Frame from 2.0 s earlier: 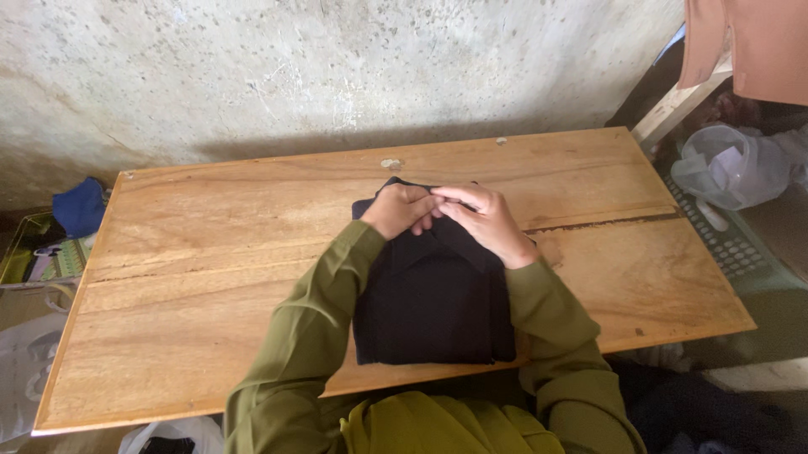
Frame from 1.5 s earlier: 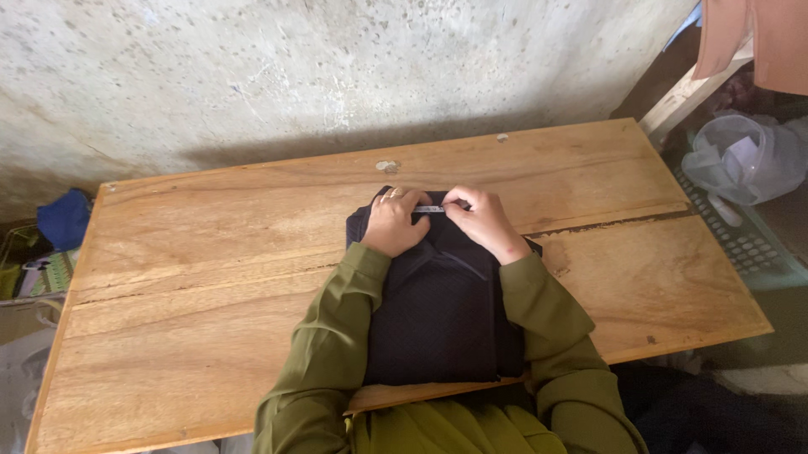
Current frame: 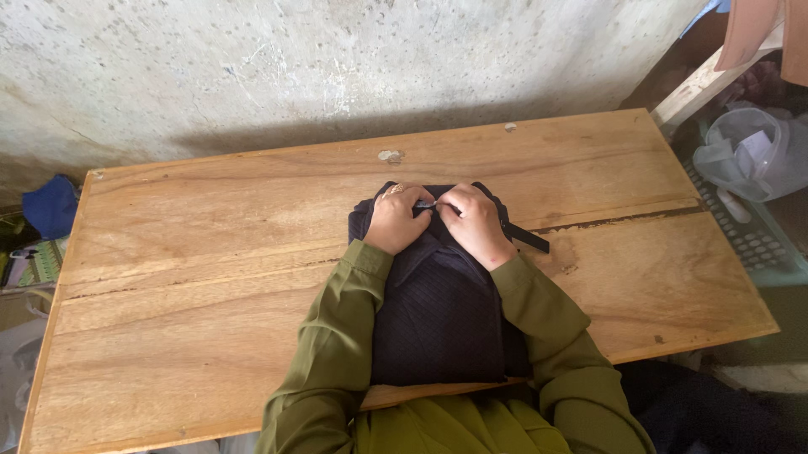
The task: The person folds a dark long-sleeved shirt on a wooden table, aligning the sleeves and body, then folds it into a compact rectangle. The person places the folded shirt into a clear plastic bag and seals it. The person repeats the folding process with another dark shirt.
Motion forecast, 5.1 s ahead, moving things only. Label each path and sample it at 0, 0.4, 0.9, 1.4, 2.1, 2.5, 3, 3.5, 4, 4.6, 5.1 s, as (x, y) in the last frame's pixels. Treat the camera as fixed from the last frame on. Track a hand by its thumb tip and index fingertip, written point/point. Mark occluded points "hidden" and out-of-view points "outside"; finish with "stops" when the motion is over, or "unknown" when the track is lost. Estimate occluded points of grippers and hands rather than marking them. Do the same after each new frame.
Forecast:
dark navy collared shirt: (442, 290) (441, 288) (447, 290) (450, 287) (447, 295) (450, 292) (454, 290) (452, 291) (439, 320) (429, 428) (429, 428)
left hand: (428, 212)/(428, 202) (426, 212)/(426, 206) (429, 213)/(429, 205) (432, 210)/(429, 205) (423, 202)/(420, 199) (432, 207)/(434, 202) (432, 206)/(432, 198) (442, 216)/(439, 212) (418, 264)/(418, 240) outside outside
right hand: (440, 204)/(441, 203) (441, 208)/(441, 206) (443, 204)/(440, 199) (476, 227)/(477, 220) (454, 204)/(449, 195) (454, 199)/(449, 192) (451, 198)/(444, 196) (451, 209)/(446, 208) (470, 330)/(452, 309) outside (370, 409)/(354, 378)

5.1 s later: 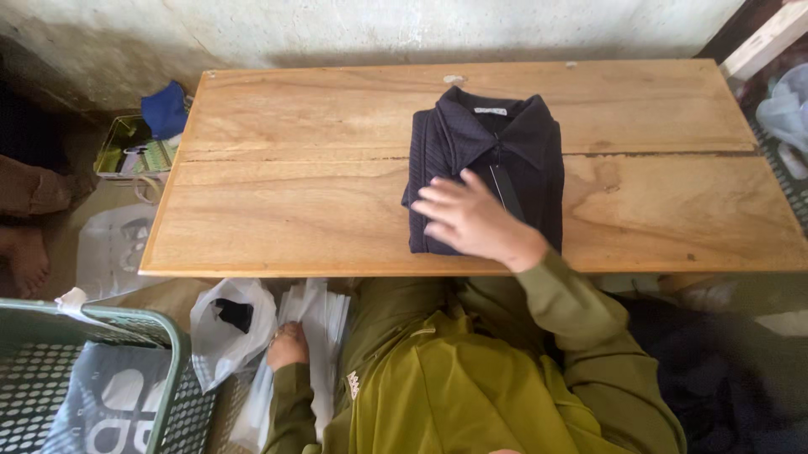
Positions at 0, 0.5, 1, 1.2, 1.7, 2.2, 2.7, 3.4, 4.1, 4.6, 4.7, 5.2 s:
dark navy collared shirt: (487, 177) (535, 153) (581, 143) (581, 143) (581, 143) (581, 143) (581, 143) (581, 143) (581, 143) (581, 143) (581, 143) (575, 153)
frosted plastic bag with logo: (307, 340) (227, 252) (340, 128) (357, 110) (400, 112) (395, 123) (371, 115) (385, 116) (405, 119) (393, 138) (412, 146) (412, 146)
left hand: (298, 318)/(294, 326) (179, 261)/(137, 244) (335, 134)/(319, 113) (340, 156)/(339, 139) (377, 216)/(369, 200) (352, 210)/(350, 209) (411, 188)/(412, 181) (367, 201)/(377, 184) (366, 194)/(369, 183) (334, 215)/(333, 195) (358, 205)/(353, 180) (535, 111)/(502, 121)
right hand: (426, 231)/(416, 209) (481, 193)/(480, 188) (408, 152)/(398, 143) (449, 95)/(437, 85) (450, 169)/(441, 163) (401, 200)/(395, 194) (453, 175)/(449, 170) (482, 157)/(484, 161) (373, 190)/(378, 185) (465, 233)/(458, 213) (508, 221)/(505, 209) (632, 111)/(652, 113)

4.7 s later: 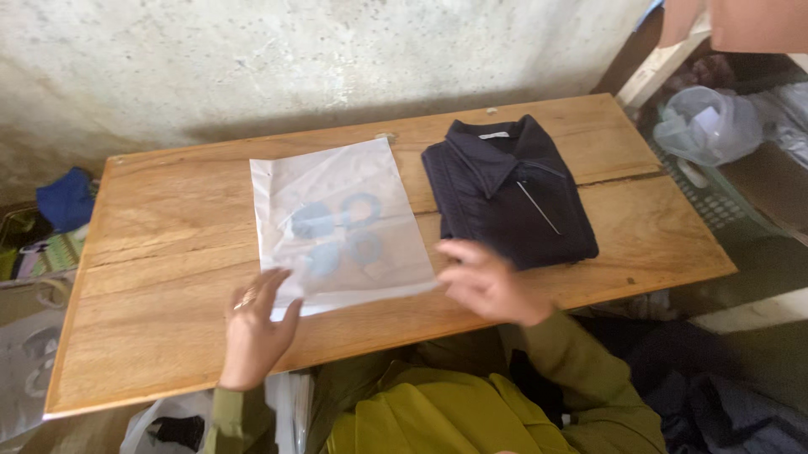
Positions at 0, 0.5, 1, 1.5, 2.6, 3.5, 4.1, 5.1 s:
dark navy collared shirt: (509, 195) (501, 202) (508, 104) (462, 208) (483, 221) (483, 223) (476, 206) (540, 225)
left hand: (297, 299)/(287, 274) (458, 171)/(430, 180) (433, 170)/(410, 126) (392, 238)/(394, 217) (417, 187)/(407, 157) (434, 250)/(410, 248) (502, 289)/(490, 248) (486, 261)/(495, 236)
right hand: (452, 292)/(446, 280) (541, 159)/(559, 157) (572, 128)/(591, 90) (507, 266)/(486, 227) (501, 239)/(491, 215) (542, 222)/(541, 230) (476, 247)/(511, 214) (568, 260)/(546, 249)

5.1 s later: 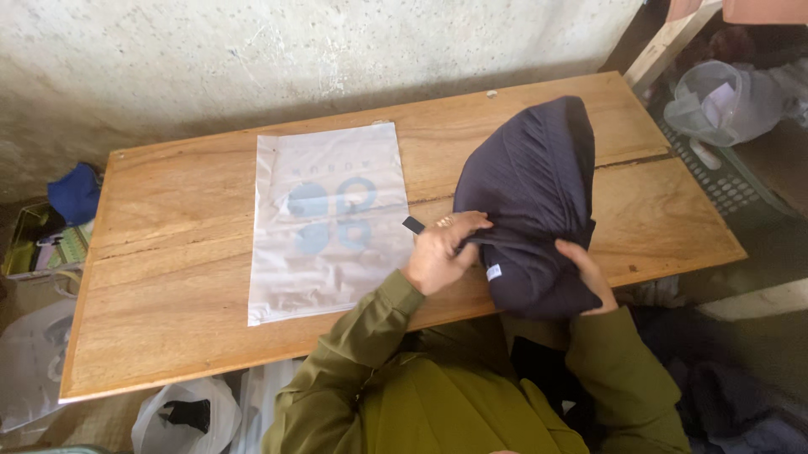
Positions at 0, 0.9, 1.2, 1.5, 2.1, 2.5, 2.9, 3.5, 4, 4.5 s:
dark navy collared shirt: (530, 208) (541, 241) (578, 249) (553, 233) (479, 222) (415, 241) (389, 247) (392, 230) (392, 220) (431, 221)
frosted plastic bag with logo: (330, 221) (330, 221) (328, 225) (365, 171) (362, 159) (329, 155) (312, 163) (294, 177) (318, 169) (378, 132)
left hand: (475, 246)/(484, 221) (408, 242)/(409, 215) (318, 310)/(311, 276) (399, 231)/(384, 211) (394, 206)/(394, 209) (351, 193)/(352, 191) (328, 203)/(330, 199) (355, 227)/(356, 214) (384, 224)/(395, 207) (364, 223)/(365, 218)
right hand: (560, 243)/(539, 232) (551, 273)/(518, 268) (617, 296)/(579, 281) (581, 286)/(550, 269) (512, 272)/(508, 221) (460, 277)/(442, 229) (432, 264)/(416, 221) (401, 242)/(400, 199) (395, 217)/(399, 190) (451, 234)/(432, 224)

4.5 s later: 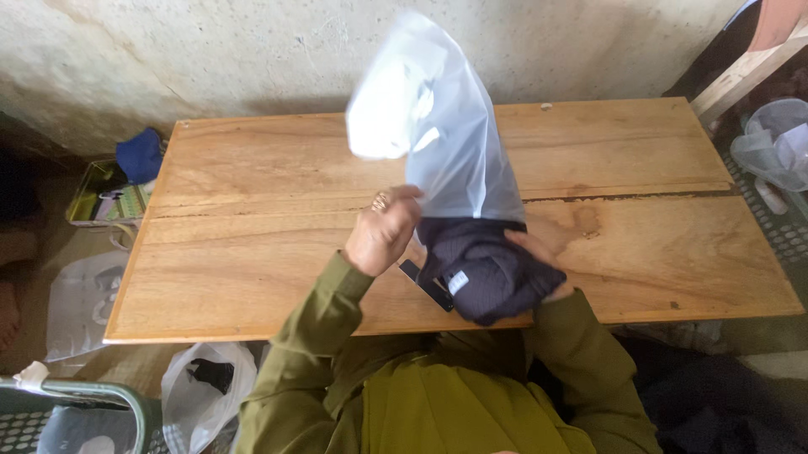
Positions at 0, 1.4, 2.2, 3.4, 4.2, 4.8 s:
dark navy collared shirt: (477, 227) (515, 215) (417, 181) (437, 207) (428, 189) (455, 185)
frosted plastic bag with logo: (442, 132) (515, 171) (422, 181) (443, 210) (430, 193) (458, 185)
left hand: (413, 220)/(414, 215) (475, 277)/(469, 275) (469, 254)/(465, 243) (415, 190)/(389, 166) (409, 211)/(391, 181) (501, 265)/(500, 219)
right hand: (497, 242)/(477, 230) (541, 217)/(532, 196) (397, 210)/(397, 178) (458, 245)/(460, 212) (441, 221)/(448, 192) (524, 250)/(518, 237)

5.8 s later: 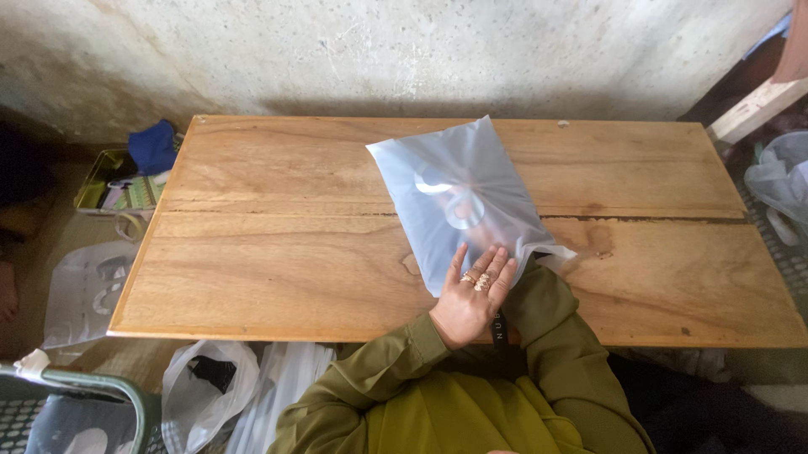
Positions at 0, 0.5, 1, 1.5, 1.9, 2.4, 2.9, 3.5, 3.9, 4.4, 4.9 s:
dark navy collared shirt: (461, 204) (465, 206) (466, 209) (472, 211) (472, 212) (472, 217) (472, 217) (486, 228) (493, 201) (493, 187) (484, 183)
frosted plastic bag with logo: (463, 206) (468, 206) (469, 209) (474, 214) (474, 214) (476, 220) (475, 219) (490, 231) (496, 201) (493, 187) (484, 183)
left hand: (495, 290)/(510, 259) (500, 292)/(515, 260) (503, 294)/(520, 264) (417, 212)/(396, 201) (419, 217)/(398, 201) (419, 216)/(400, 200) (419, 217)/(398, 204) (481, 232)/(465, 195) (521, 296)/(520, 239) (497, 242)/(503, 205) (489, 240)/(500, 199)
right hand: (463, 206)/(470, 186) (462, 203)/(470, 182) (460, 203)/(469, 181) (445, 207)/(451, 182) (439, 200)/(449, 176) (455, 217)/(467, 191) (441, 199)/(454, 173) (529, 249)/(553, 219) (545, 261)/(560, 227) (543, 248)/(534, 220) (551, 236)/(551, 239)

